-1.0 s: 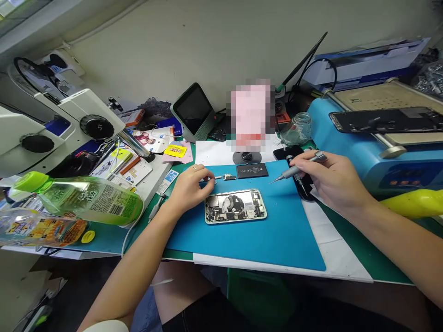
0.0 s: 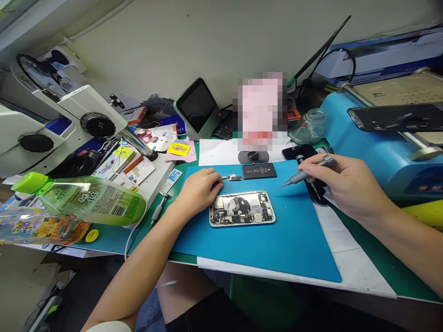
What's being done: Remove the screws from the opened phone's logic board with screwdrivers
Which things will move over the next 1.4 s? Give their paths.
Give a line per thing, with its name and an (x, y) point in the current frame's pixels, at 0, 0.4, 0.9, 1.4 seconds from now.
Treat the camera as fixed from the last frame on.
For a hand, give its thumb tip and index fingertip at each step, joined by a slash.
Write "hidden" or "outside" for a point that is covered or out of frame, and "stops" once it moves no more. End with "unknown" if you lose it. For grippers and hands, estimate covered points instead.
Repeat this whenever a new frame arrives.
left hand: (226, 186)/(222, 179) (232, 186)/(231, 192) (262, 227)/(266, 223) (263, 232)/(265, 225)

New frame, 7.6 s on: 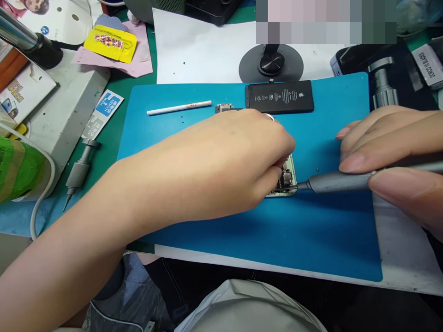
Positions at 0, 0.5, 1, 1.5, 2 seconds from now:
left hand: (267, 161)/(256, 180) (265, 161)/(259, 182) (262, 168)/(258, 186) (267, 170)/(262, 188) (268, 170)/(262, 184)

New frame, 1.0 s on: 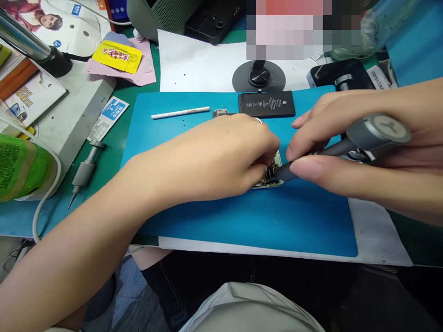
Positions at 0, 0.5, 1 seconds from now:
right hand: (303, 161)/(293, 146) (311, 164)/(295, 150) (322, 160)/(301, 148)

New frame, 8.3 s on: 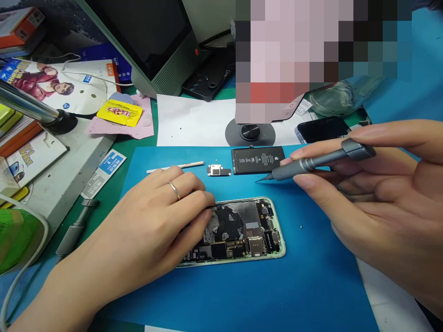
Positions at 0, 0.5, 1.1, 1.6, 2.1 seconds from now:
gray precision screwdriver: hidden (341, 169) (320, 180) (319, 181) (323, 184)
left hand: (205, 209)/(214, 206) (233, 217)/(233, 203) (262, 246)/(269, 239) (262, 243)/(265, 245) (257, 238)/(260, 248)

